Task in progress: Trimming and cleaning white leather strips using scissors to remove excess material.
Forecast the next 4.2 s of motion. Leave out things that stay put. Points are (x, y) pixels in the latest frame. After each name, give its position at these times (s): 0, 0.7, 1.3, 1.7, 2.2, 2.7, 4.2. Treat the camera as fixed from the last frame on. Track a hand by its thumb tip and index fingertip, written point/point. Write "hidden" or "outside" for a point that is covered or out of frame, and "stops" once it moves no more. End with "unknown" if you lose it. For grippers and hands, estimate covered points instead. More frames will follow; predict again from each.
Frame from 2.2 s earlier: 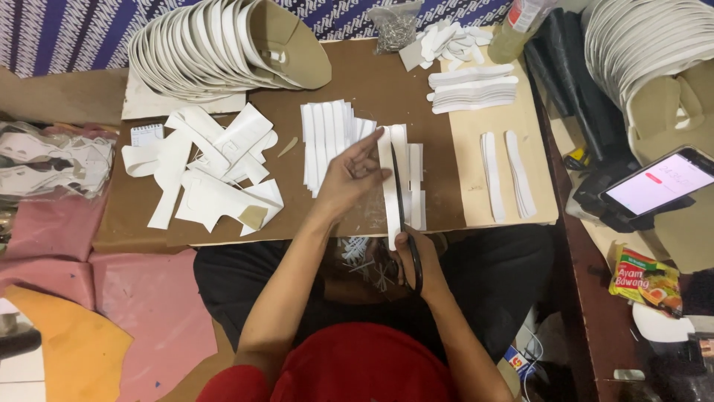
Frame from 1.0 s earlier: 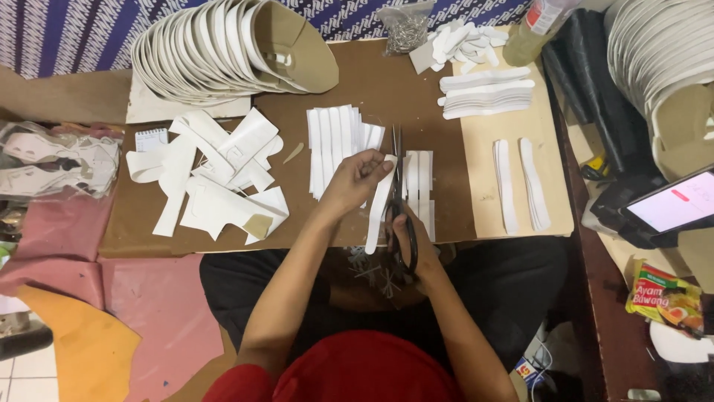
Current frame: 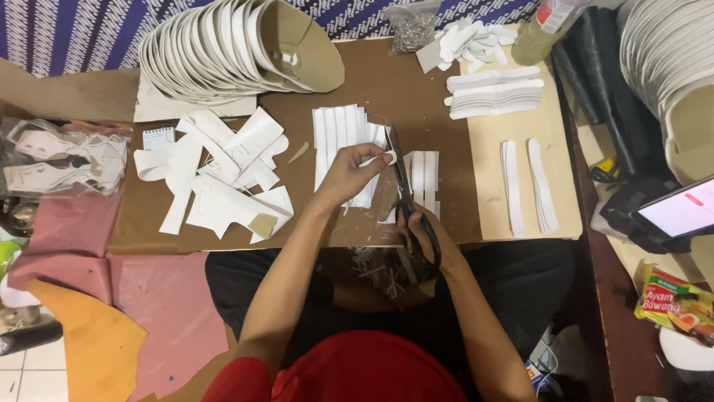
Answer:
black scissors: (406, 202) (411, 204) (440, 192) (454, 205) (476, 184) (463, 182) (467, 181)
white leather strip: (368, 170) (365, 164) (389, 188) (401, 193) (380, 182) (416, 211) (536, 183)
left hand: (391, 155)/(391, 158) (388, 163)/(391, 164) (382, 168)/(382, 144) (405, 193)/(405, 175) (381, 185)/(375, 177) (414, 207)/(409, 197) (421, 210)/(424, 204)
right hand: (414, 210)/(396, 227) (421, 216)/(399, 219) (395, 223)/(412, 218) (409, 230)/(423, 224) (462, 205)/(480, 202) (460, 197)/(478, 191) (544, 178)/(546, 178)

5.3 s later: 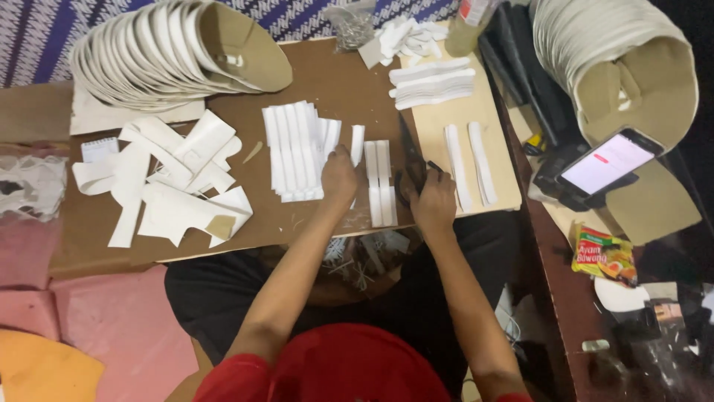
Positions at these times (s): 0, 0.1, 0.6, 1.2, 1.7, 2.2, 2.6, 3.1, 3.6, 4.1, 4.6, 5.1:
black scissors: (414, 163) (413, 162) (413, 170) (396, 206) (385, 254) (365, 263) (368, 266) (367, 264) (366, 261) (368, 265) (367, 268) (372, 264)
white leather strip: (356, 156) (354, 155) (358, 167) (353, 190) (329, 172) (337, 178) (340, 180) (340, 185) (340, 189) (335, 186) (339, 193) (341, 192)
left hand: (356, 164)/(346, 159) (356, 163)/(346, 161) (352, 172)/(368, 160) (362, 205)/(356, 169) (341, 206)/(335, 179) (347, 224)/(342, 186) (348, 224)/(344, 185) (349, 225)/(345, 185) (350, 223)/(338, 181) (350, 225)/(342, 168) (350, 219)/(342, 169) (352, 218)/(342, 167)
right hand: (410, 191)/(429, 178) (415, 188)/(430, 176) (386, 181)/(405, 167) (362, 227)/(380, 224) (382, 266)/(371, 273) (368, 292)/(352, 282) (374, 292)/(354, 287) (371, 293)/(364, 301) (369, 297)/(358, 298) (366, 295)/(369, 308) (372, 301)/(366, 308) (363, 287)/(370, 309)

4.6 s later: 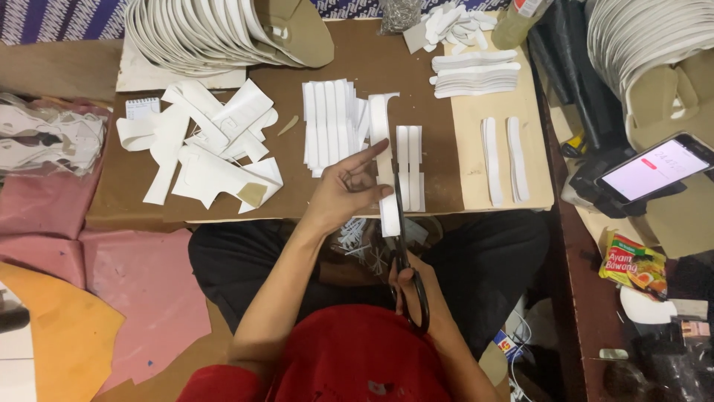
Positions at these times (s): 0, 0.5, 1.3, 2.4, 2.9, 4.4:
black scissors: (402, 243) (403, 243) (401, 243) (408, 229) (411, 228) (411, 235)
white leather strip: (384, 165) (386, 165) (387, 185) (395, 195) (398, 221) (374, 199)
left hand: (392, 192)/(388, 143) (394, 192)/(388, 142) (386, 189)/(378, 161) (398, 201)/(388, 169) (403, 201)/(393, 164) (398, 189)/(398, 193)
right hand: (406, 274)/(393, 284) (392, 264)/(396, 286) (407, 267)/(381, 264) (392, 245)/(387, 268) (406, 248)/(385, 240) (404, 269)/(389, 260)

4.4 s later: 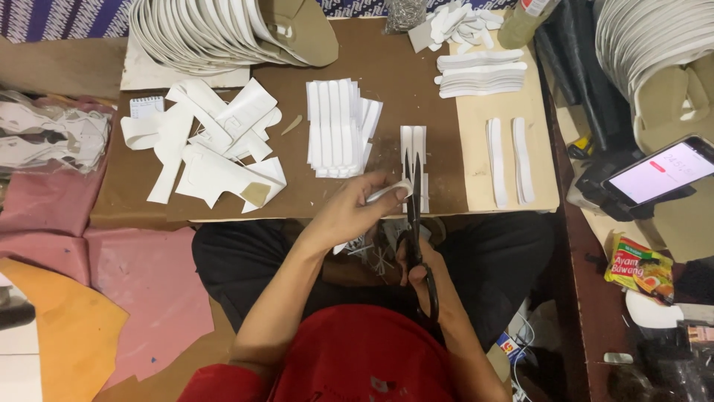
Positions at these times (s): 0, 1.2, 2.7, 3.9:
black scissors: (416, 234) (417, 251) (416, 242) (410, 248)
white leather strip: (379, 199) (376, 185) (400, 162) (395, 155)
left hand: (404, 188)/(404, 193) (398, 211)/(367, 197) (407, 197)/(403, 159) (402, 199)/(398, 151)
right hand: (409, 269)/(393, 260) (434, 288)/(421, 296) (427, 280)/(404, 289) (417, 282)/(402, 294)

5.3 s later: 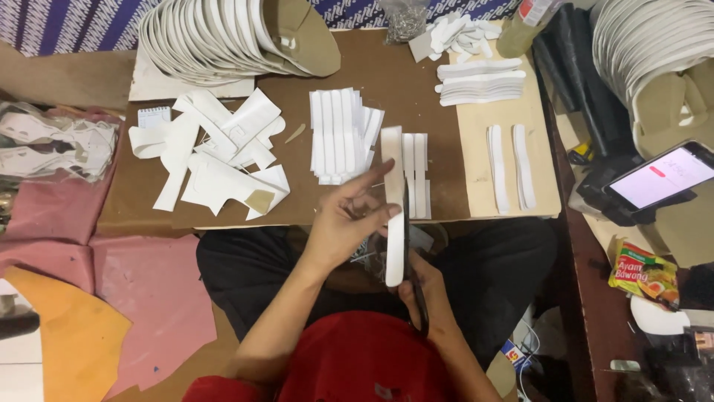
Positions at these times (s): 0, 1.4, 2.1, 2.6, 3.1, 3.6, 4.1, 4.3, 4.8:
black scissors: (407, 255) (422, 250) (425, 245) (421, 245) (423, 243) (420, 253) (418, 258) (433, 259) (458, 172)
white leather strip: (395, 205) (411, 243) (411, 245) (394, 226) (383, 237) (370, 212) (370, 210) (371, 206) (407, 215)
left hand: (397, 212)/(392, 163) (415, 223)/(409, 175) (419, 204)/(412, 215) (414, 201)/(410, 209) (415, 202)/(412, 209) (402, 213)/(403, 209) (400, 217)/(389, 224) (396, 206)/(387, 217) (414, 184)/(417, 183)
right hand: (404, 285)/(386, 249) (422, 286)/(395, 234) (423, 280)/(396, 233) (427, 285)/(396, 263) (428, 285)/(397, 264) (419, 289)/(399, 262) (416, 280)/(407, 290) (426, 277)/(437, 286) (451, 183)/(471, 175)

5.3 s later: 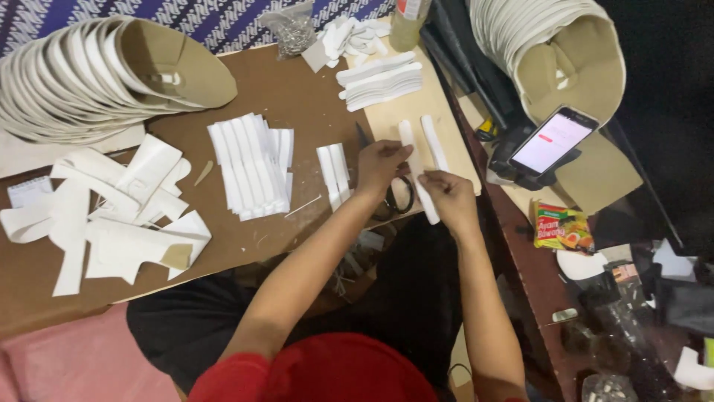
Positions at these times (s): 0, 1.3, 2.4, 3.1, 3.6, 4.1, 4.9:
black scissors: (388, 184) (388, 184) (388, 184) (388, 184) (377, 178) (331, 276) (328, 281)
wide white leather piece: (336, 179) (336, 179) (336, 179) (286, 221) (263, 194) (264, 190) (281, 202)
left hand: (413, 146)/(403, 146) (371, 143)/(369, 141) (313, 239)/(330, 243) (307, 241)/(298, 213) (295, 234)/(281, 193) (291, 223)/(277, 182) (309, 243)/(295, 202)
right hand: (419, 177)/(422, 174) (423, 162)/(427, 158) (327, 189)/(351, 173) (319, 236)/(327, 248) (379, 205)/(395, 192) (329, 302)/(318, 293) (340, 311)/(320, 305)

